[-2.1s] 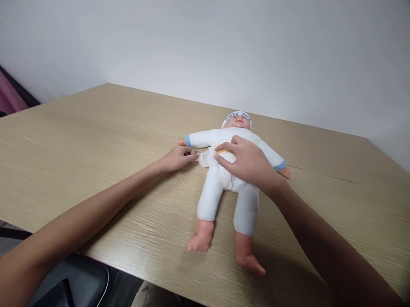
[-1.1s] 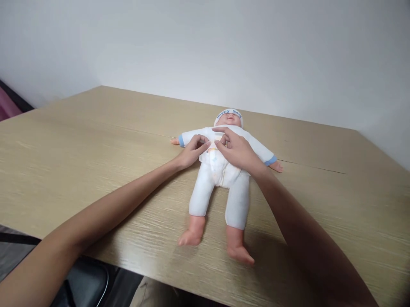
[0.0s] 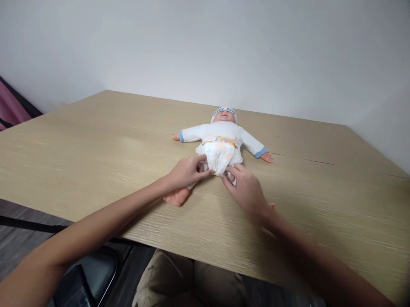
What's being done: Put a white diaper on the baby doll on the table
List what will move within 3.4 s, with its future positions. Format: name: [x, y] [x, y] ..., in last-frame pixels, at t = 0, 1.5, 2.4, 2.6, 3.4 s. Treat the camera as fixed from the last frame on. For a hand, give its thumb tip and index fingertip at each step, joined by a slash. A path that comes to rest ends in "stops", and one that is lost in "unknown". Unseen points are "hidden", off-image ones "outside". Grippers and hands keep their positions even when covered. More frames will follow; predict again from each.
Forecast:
left hand: [215, 172]/[204, 171] [209, 168]/[200, 156] [209, 162]/[209, 160] [208, 161]/[208, 160] [202, 137]/[196, 130]
right hand: [223, 173]/[225, 177] [227, 170]/[232, 171] [229, 168]/[232, 171] [233, 168]/[235, 168] [243, 139]/[245, 137]

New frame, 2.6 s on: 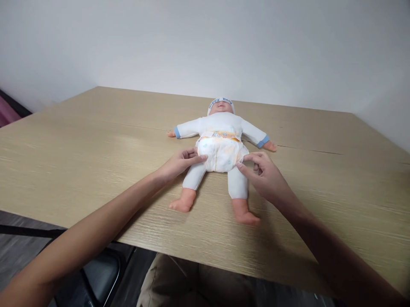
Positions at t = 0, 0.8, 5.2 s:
white diaper: [220, 153] outside outside
left hand: [208, 156]/[208, 156] [201, 131]/[195, 124] unknown
right hand: [236, 163]/[238, 162] [245, 132]/[247, 129] outside

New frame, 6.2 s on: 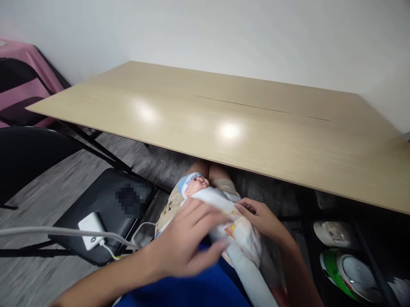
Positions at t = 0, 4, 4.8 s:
baby doll in white outfit: [227, 222] [203, 208] [201, 227]
white diaper: [242, 234] [222, 172] [222, 172]
left hand: [223, 231]/[232, 208] [254, 279]/[250, 239] [171, 226]/[170, 208]
right hand: [235, 204]/[234, 209] [260, 181]/[255, 179] [214, 195]/[210, 185]

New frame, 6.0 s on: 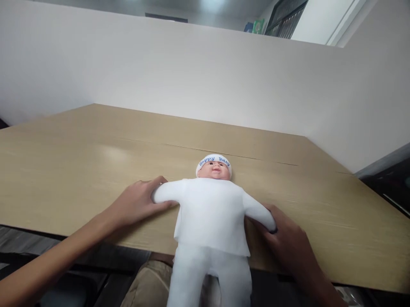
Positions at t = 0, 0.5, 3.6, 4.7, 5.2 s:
baby doll in white outfit: [211, 235] [210, 172] [213, 166] stops
white diaper: [192, 290] [192, 290] [192, 290] [202, 258] outside
left hand: [175, 200]/[166, 191] [188, 157]/[177, 155] unknown
right hand: [255, 216]/[257, 211] [238, 167]/[243, 169] unknown

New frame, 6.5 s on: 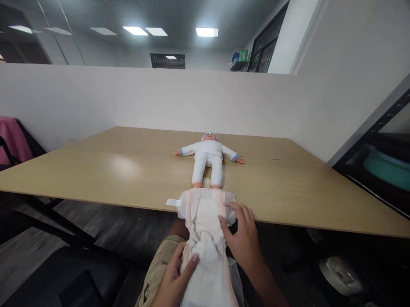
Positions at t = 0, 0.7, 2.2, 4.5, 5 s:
baby doll in white outfit: [209, 156] [209, 156] [209, 156] [203, 139] [204, 147]
white diaper: [206, 243] [207, 245] [197, 215] [202, 173] [202, 167]
left hand: [198, 252]/[201, 246] [196, 254]/[198, 249] [194, 183]/[218, 177] [214, 149]/[219, 142] [208, 167]/[216, 160]
right hand: [224, 216]/[225, 207] [245, 206]/[243, 208] [196, 219]/[196, 197] [209, 163]/[206, 164] [219, 164]/[211, 153]

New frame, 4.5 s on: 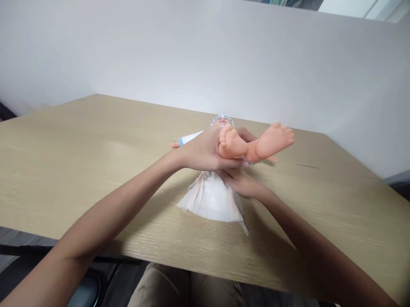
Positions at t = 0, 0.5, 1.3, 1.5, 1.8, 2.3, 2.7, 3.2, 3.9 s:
baby doll in white outfit: [227, 147] [227, 163] [226, 168] [227, 163] stops
white diaper: [213, 196] [222, 216] [222, 216] [222, 216] [222, 195] [227, 155] [226, 165] [227, 171] [224, 175]
left hand: [248, 167]/[258, 153] [230, 200]/[246, 187] [183, 197]/[206, 200] [195, 211]/[205, 198] [198, 205]/[200, 200] [217, 132]/[211, 137] [214, 142]/[207, 151] [245, 154]/[239, 153] [244, 172]/[242, 157]
right hand: [223, 174]/[217, 172] [246, 188]/[234, 168] [254, 204]/[235, 201] [231, 223]/[227, 198] [238, 204]/[228, 195] [240, 139]/[237, 147] [240, 150]/[237, 156] [249, 175]/[254, 176] [258, 168]/[262, 177]

